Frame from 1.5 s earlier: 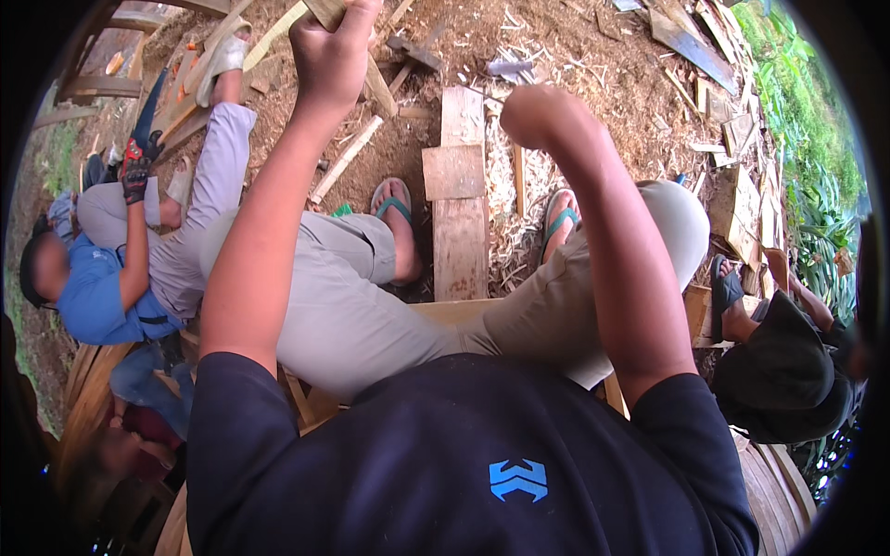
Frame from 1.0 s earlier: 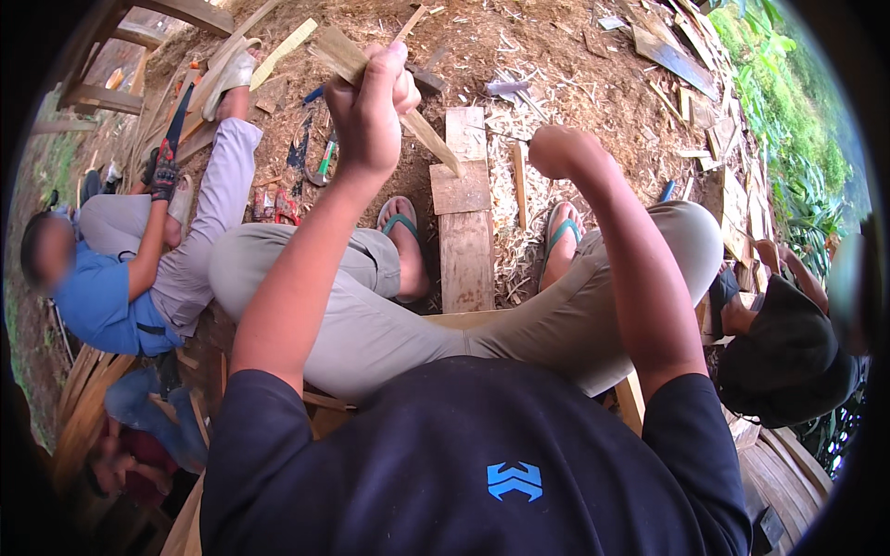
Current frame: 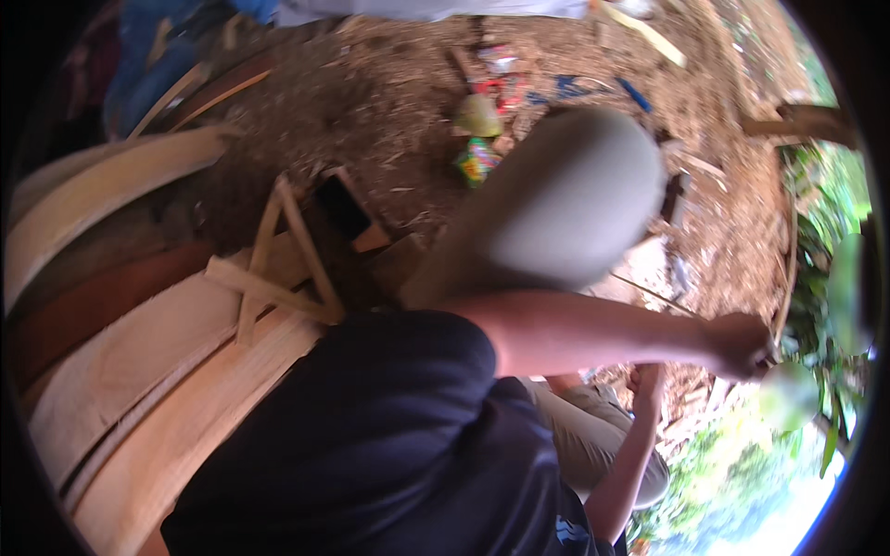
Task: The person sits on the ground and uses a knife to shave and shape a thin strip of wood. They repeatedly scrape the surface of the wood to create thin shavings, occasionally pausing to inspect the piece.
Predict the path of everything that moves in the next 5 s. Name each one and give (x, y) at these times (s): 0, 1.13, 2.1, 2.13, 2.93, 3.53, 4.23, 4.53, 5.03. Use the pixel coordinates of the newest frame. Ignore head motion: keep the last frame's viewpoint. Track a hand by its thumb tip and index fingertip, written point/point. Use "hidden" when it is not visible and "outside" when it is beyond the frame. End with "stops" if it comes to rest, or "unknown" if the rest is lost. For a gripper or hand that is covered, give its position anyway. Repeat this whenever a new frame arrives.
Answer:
thin pale wooden strip: (674, 304) (718, 326) (720, 309) stops
small carving knife: hidden (639, 283) (635, 282) (637, 275) (619, 290) stops
left hand: (756, 370)/(747, 374) (759, 303)/(734, 298) (759, 283)/(736, 280) (758, 282)/(735, 279) (764, 285)/(736, 279) (762, 285)/(735, 289) (763, 285)/(736, 289) (764, 290)/(738, 292) (765, 283)/(736, 284)
right hand: (650, 348)/(644, 358) (632, 307)/(614, 309) (620, 305)/(618, 307) (618, 305)/(616, 307) (603, 308)/(604, 310) (599, 308)/(601, 306) stops

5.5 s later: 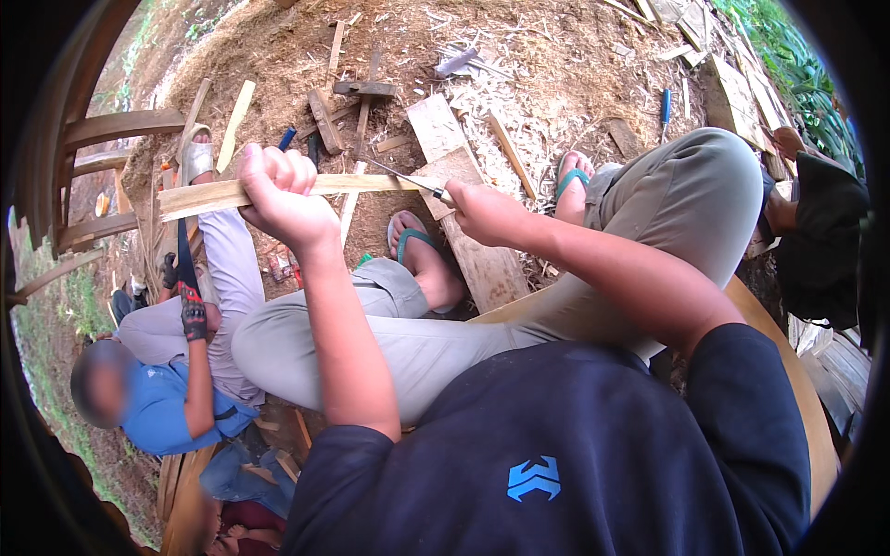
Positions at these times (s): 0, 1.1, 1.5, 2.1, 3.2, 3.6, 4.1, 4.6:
small carving knife: (421, 185) (441, 185) (445, 186) (453, 187) (447, 186) (436, 189) (411, 188) (425, 189)
left hand: (246, 147)/(272, 191) (240, 151)/(266, 193) (242, 153)/(267, 194) (245, 150)/(269, 196) (250, 154)/(274, 199) (233, 164)/(267, 201) stops
right hand: (459, 209)/(460, 201) (450, 193)/(458, 201) (459, 195)/(467, 205) (461, 198)/(470, 201) (466, 199)/(469, 199) (460, 206)/(462, 203) (445, 210)/(440, 192) (454, 208)/(452, 194)

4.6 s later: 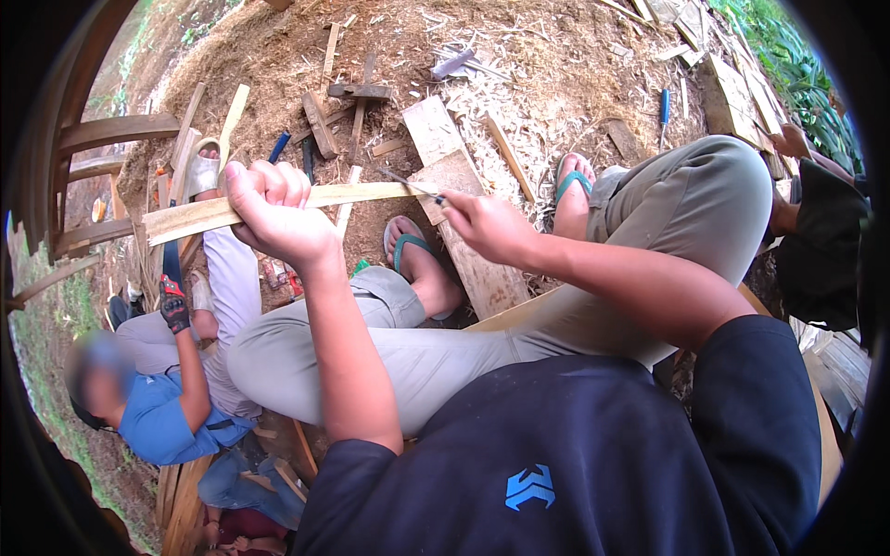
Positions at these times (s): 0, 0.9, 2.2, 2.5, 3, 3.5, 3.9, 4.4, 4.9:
thin pale wooden strip: (321, 195) (321, 200) (329, 205) (332, 204) (333, 202) (332, 200) (329, 201) (335, 194) (344, 190)
small carving knife: (423, 192) (425, 192) (454, 193) (451, 194) (427, 184) (454, 195) (428, 180) (458, 196) (420, 175)
left hand: (228, 164)/(266, 206) (241, 157)/(275, 191) (254, 150)/(286, 189) (256, 151)/(287, 188) (257, 151)/(288, 188) (259, 147)/(288, 189) (261, 152)/(289, 191) (265, 151)/(294, 189) (279, 144)/(305, 186)
right hand: (453, 212)/(450, 197) (455, 209)/(454, 196) (466, 207)/(483, 210) (465, 213)/(480, 214) (456, 206)/(466, 209) (467, 210)/(480, 215) (458, 204)/(469, 209) (468, 211)/(479, 208) (451, 202)/(456, 197)

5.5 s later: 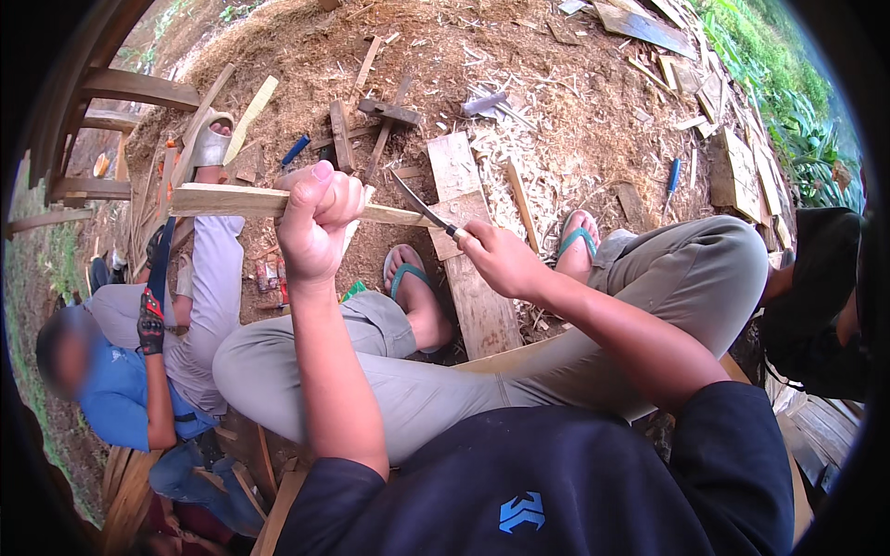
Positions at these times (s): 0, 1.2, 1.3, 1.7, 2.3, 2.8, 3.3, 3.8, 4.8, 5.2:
thin pale wooden strip: (371, 211) (397, 226) (397, 224) (391, 224) (404, 219) (377, 225) (369, 223) (375, 211) (372, 220) (365, 218)
small carving knife: (432, 217) (441, 220) (435, 217) (473, 223) (473, 216) (489, 191) (474, 192) (468, 189) (470, 194) (438, 220)
left hand: (320, 166)/(310, 222) (346, 190)/(339, 231) (347, 187)/(339, 229) (338, 181)/(334, 223) (337, 175)/(351, 220) (261, 223)/(331, 161) (222, 218)/(273, 187) (274, 215)/(308, 188) (208, 244)/(282, 197) (206, 231)/(289, 191)
right hand: (467, 238)/(474, 247) (471, 225)/(486, 229) (469, 224)/(485, 231) (485, 223)/(501, 225) (494, 217)/(505, 217) (507, 199)/(522, 202) (495, 202)/(510, 205) (488, 200)/(499, 201) (485, 209)/(494, 223) (463, 237)/(473, 244)

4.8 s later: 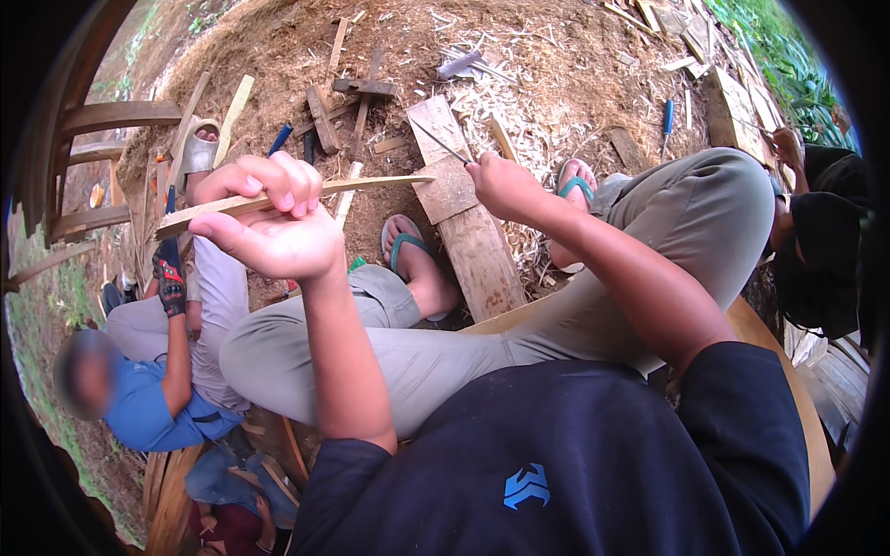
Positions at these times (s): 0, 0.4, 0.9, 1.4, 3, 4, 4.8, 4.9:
thin pale wooden strip: (331, 186) (325, 185) (322, 189) (324, 189) (315, 209) (319, 201) (327, 196) (334, 193)
small carving knife: (453, 153) (422, 183) (431, 181) (450, 182) (450, 181) (436, 179) (454, 185) (454, 186)
left hand: (179, 237)/(243, 181) (177, 225)/(249, 174) (182, 223)/(254, 176) (183, 219)/(252, 169) (190, 212)/(266, 162) (187, 211)/(261, 160) stops
right hand: (470, 166)/(483, 179) (448, 196)/(461, 202) (457, 191)/(464, 201) (465, 190)/(470, 195) (470, 190)/(481, 213) (462, 198)/(475, 196) (474, 200)/(489, 201) (471, 199)/(486, 205)

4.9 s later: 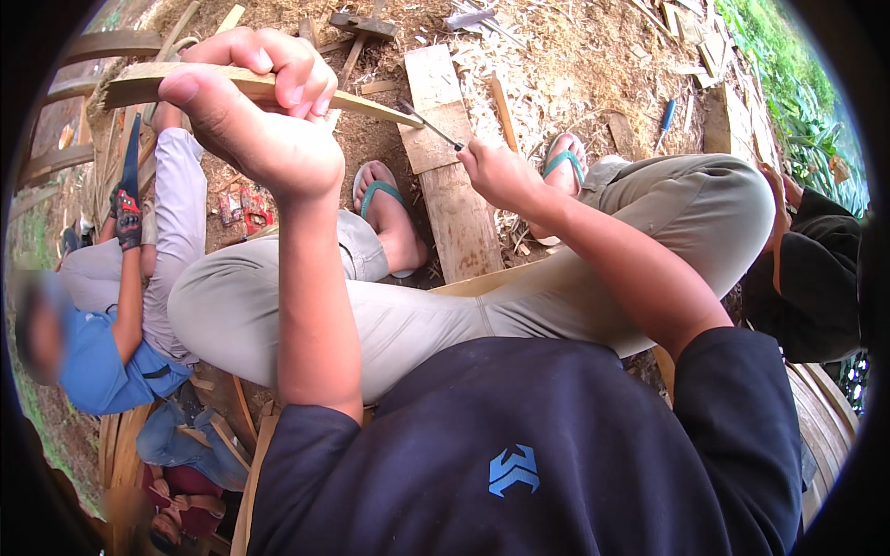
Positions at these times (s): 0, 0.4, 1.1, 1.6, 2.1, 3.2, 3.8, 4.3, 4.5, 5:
thin pale wooden strip: (341, 100) (333, 101) (341, 98) (349, 96) (355, 94) (334, 78) (337, 81) (327, 81) (337, 76) (335, 80)
small carving knife: (445, 136) (424, 127) (423, 128) (441, 134) (445, 136) (426, 125) (437, 134) (432, 128) (443, 134) (452, 139)
left hand: (144, 101)/(259, 45) (134, 109)/(251, 51) (144, 105)/(252, 53) (145, 102)/(262, 53) (146, 110)/(262, 54) (178, 80)/(258, 53) (184, 75)/(260, 53) (168, 81)/(248, 56) (179, 74)/(257, 55) (170, 81)/(248, 56)
right hand: (461, 153)/(475, 162) (449, 149)/(463, 152) (450, 150)/(461, 156) (459, 145)/(468, 162) (459, 151)/(471, 160) (444, 148)/(453, 158) (454, 153)/(462, 166) (450, 149)/(456, 147) (457, 151)/(467, 162) (459, 154)/(465, 155)

